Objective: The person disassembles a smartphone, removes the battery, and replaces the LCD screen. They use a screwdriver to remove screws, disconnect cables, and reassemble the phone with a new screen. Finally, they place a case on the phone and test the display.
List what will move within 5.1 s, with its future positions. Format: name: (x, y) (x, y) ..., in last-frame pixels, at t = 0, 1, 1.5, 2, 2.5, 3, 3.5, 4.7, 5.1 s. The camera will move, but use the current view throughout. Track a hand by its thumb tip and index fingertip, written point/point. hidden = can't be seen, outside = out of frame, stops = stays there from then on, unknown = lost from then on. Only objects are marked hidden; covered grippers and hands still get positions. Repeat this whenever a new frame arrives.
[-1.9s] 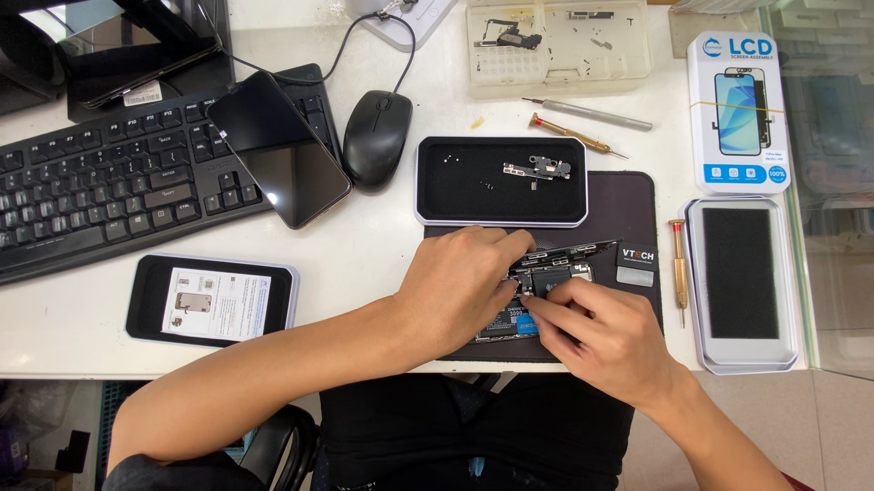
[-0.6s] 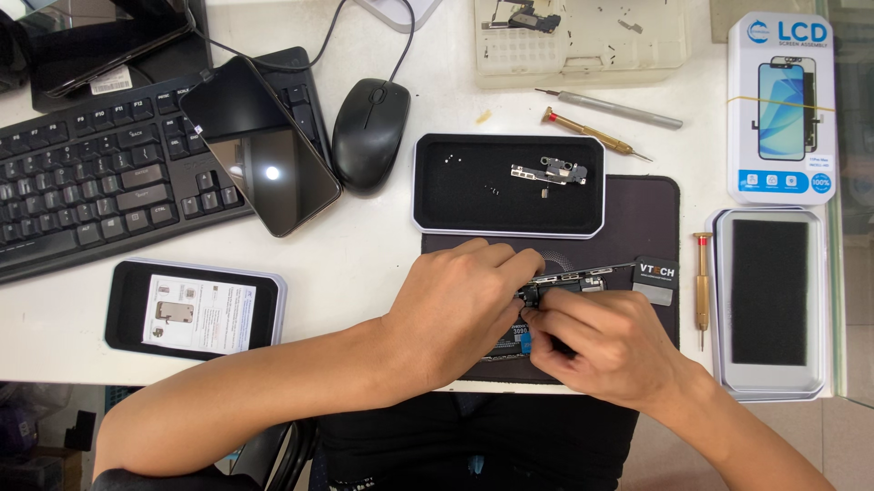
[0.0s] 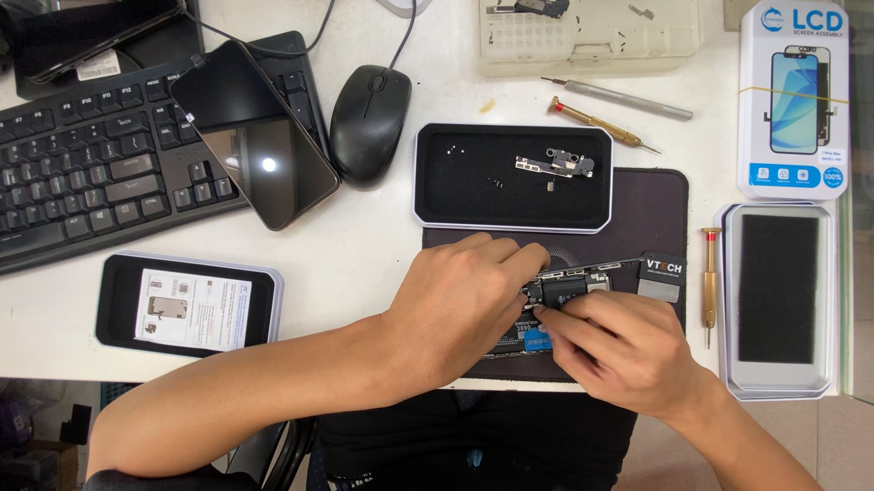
gold screwdriver with red cap: (710, 286) (709, 269) (720, 266) (664, 320) (614, 311) (609, 314) (619, 309) (691, 318) (680, 286)
left hand: (511, 293)/(522, 275) (527, 304)/(532, 276) (537, 297)/(534, 278) (535, 294)/(536, 274) (530, 293)/(533, 276) (523, 295)/(526, 279) (517, 297)/(523, 281) (531, 291)/(529, 276) (514, 294)/(526, 276)
right hand: (551, 327)/(545, 311) (700, 278)/(720, 274) (716, 277)/(731, 270) (636, 318)/(659, 305) (576, 313)/(640, 284) (570, 314)/(631, 296) (581, 307)/(643, 288) (656, 309)/(742, 252) (663, 283)/(680, 240)

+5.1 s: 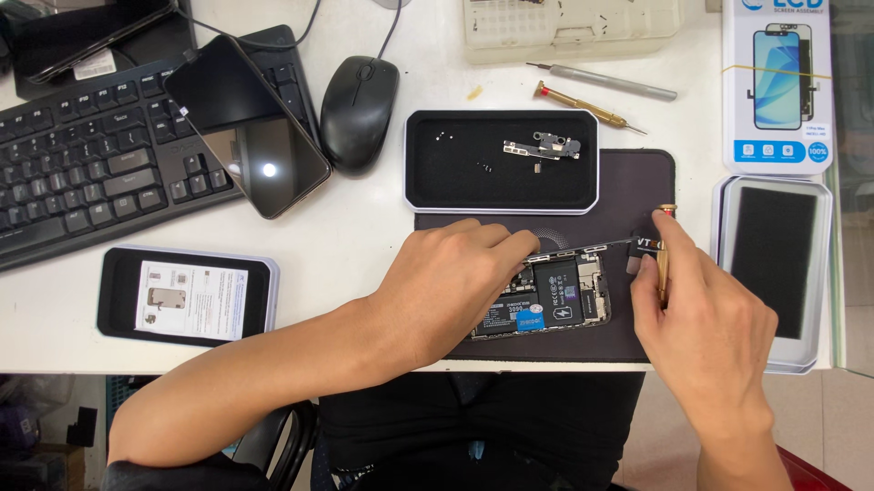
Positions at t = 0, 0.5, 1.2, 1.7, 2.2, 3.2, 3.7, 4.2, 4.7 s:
gold screwdriver with red cap: (664, 262) (617, 257) stops
left hand: (501, 274)/(512, 256) (483, 289)/(513, 256) (478, 291)/(514, 259) (490, 302)/(521, 266) (531, 308)/(527, 267) (525, 316)/(530, 265) (526, 312)/(529, 269) (525, 305)/(528, 269) (525, 315)/(526, 266)
right hand: (650, 262)/(665, 219) (536, 315)/(522, 289) (523, 304)/(522, 284) (517, 307)/(525, 293) (522, 311)/(535, 309) (525, 318)/(529, 305) (517, 312)/(519, 304) (531, 311)/(534, 299) (520, 313)/(527, 305)

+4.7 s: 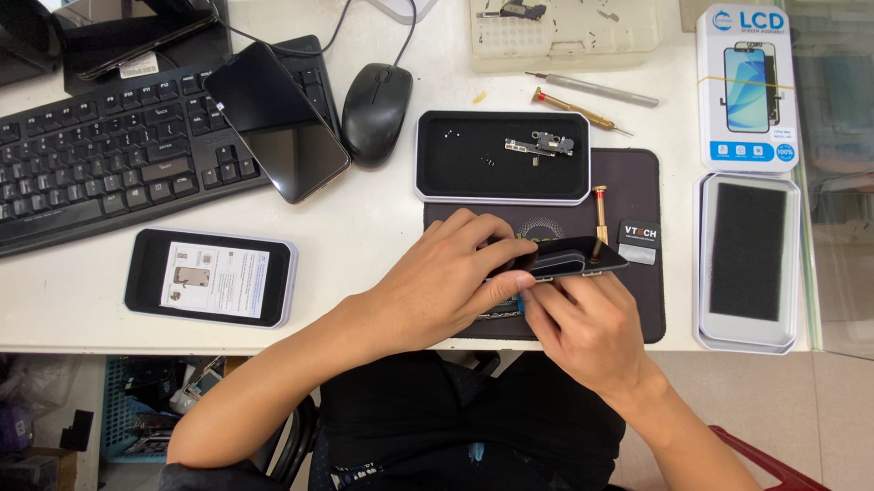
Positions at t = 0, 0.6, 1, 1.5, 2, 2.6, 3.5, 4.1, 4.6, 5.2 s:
black iPhone with replacement screen: (541, 271) (535, 276) (529, 279) (526, 280) (516, 288) (520, 289) (506, 295) (519, 299) stops
left hand: (528, 283)/(528, 245) (524, 323)/(525, 250) (514, 328)/(519, 248) (495, 329)/(500, 249) (491, 330)/(497, 256) (491, 328)/(500, 257) (488, 336)/(491, 243) (496, 358)/(491, 249) (496, 342)/(503, 246) (497, 345)/(509, 250)
right hand: (522, 293)/(529, 285) (578, 319)/(589, 262) (553, 324)/(530, 236) (548, 326)/(518, 225) (555, 332)/(525, 239) (549, 331)/(533, 250) (529, 334)/(505, 246) (534, 334)/(523, 237) (523, 337)/(514, 246) (520, 339)/(517, 263)

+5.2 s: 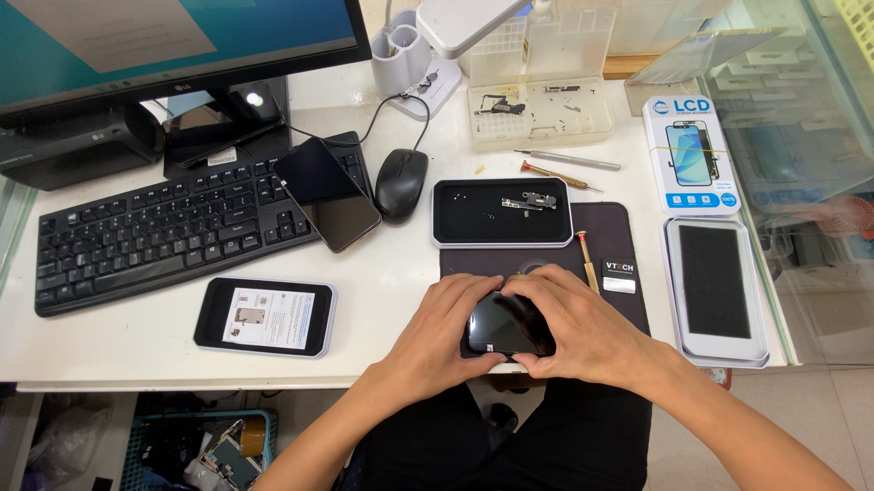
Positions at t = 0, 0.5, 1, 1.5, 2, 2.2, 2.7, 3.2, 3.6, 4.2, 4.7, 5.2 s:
black iPhone with replacement screen: (513, 325) (520, 319) (518, 318) (518, 318) (517, 318) (518, 319) (518, 319) (516, 320) (517, 322) (508, 326) (395, 306) (264, 222)
left hand: (499, 364)/(499, 278) (498, 364)/(496, 278) (498, 362)/(494, 277) (500, 363)/(494, 277) (500, 362)/(495, 278) (501, 362)/(495, 278) (499, 363)/(495, 280) (500, 363)/(495, 280) (500, 365)/(495, 279) (492, 365)/(490, 282) (387, 359)/(341, 263) (287, 439)/(254, 395)
right hand: (520, 362)/(508, 293) (526, 360)/(518, 294) (527, 362)/(517, 294) (525, 359)/(515, 296) (523, 359)/(513, 296) (523, 359)/(514, 296) (523, 360)/(514, 298) (523, 361)/(515, 301) (522, 362)/(516, 302) (514, 366)/(495, 290) (408, 344)/(394, 260) (228, 225)/(238, 169)

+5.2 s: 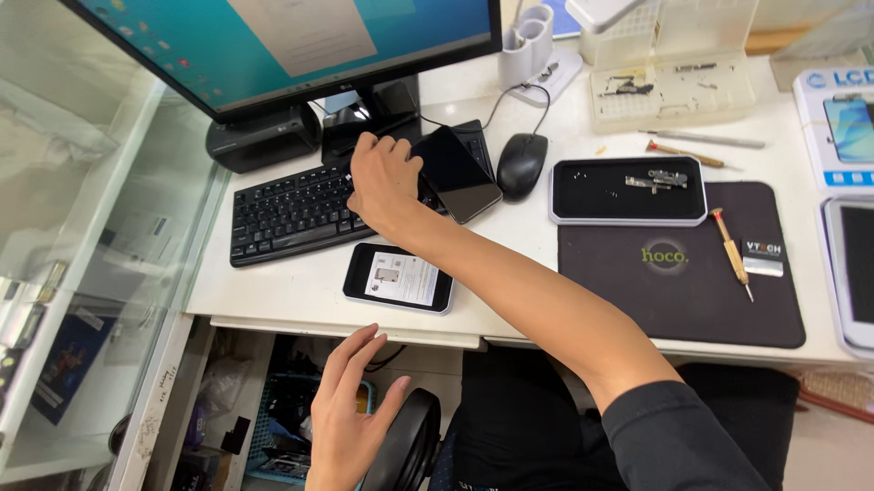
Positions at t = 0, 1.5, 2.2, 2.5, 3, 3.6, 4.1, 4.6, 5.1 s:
black iPhone with replacement screen: (386, 195) (369, 189) stops
gold screwdriver with red cap: (733, 254) (733, 254) (734, 265) (754, 245) (766, 220) stops
VTECH pry card: (763, 258) (763, 258) (764, 265) (778, 254) (798, 237) stops
left hand: (404, 379)/(381, 335) (543, 338)/(548, 288) (697, 462)/(707, 368) (648, 384)/(658, 325) (633, 356)/(637, 303) (635, 354)/(638, 301) outside outside outside
right hand: (359, 195)/(374, 146) (759, 316)/(775, 304) (729, 280)/(740, 279) (749, 257)/(763, 246) (834, 320)/outside (871, 376)/outside outside outside outside

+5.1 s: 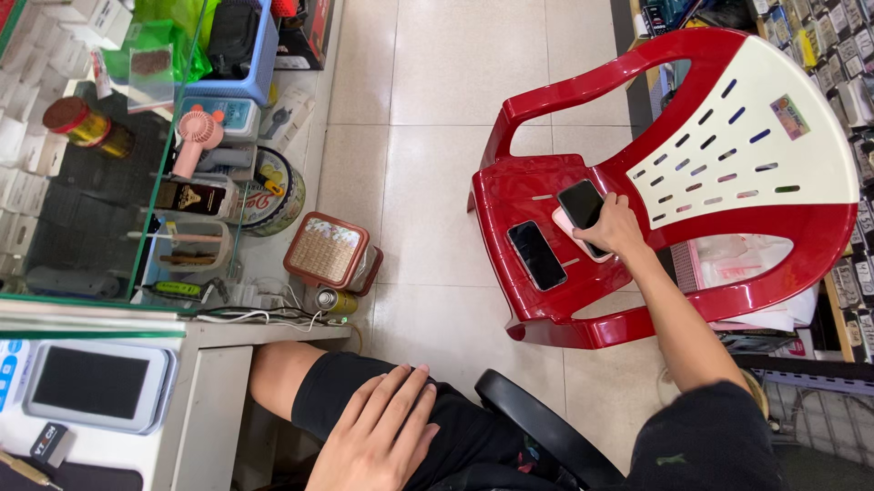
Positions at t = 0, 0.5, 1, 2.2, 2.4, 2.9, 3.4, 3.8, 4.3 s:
green iPhone: (587, 215) outside outside outside outside (406, 469) outside outside outside
clear phone case with ring: (587, 215) outside outside outside outside outside outside outside outside
left hand: (433, 429)/(428, 386) outside outside outside outside outside outside outside outside
right hand: (572, 237)/(609, 205) outside/(384, 462) outside outside outside (404, 442)/(402, 449) (277, 471)/outside outside outside

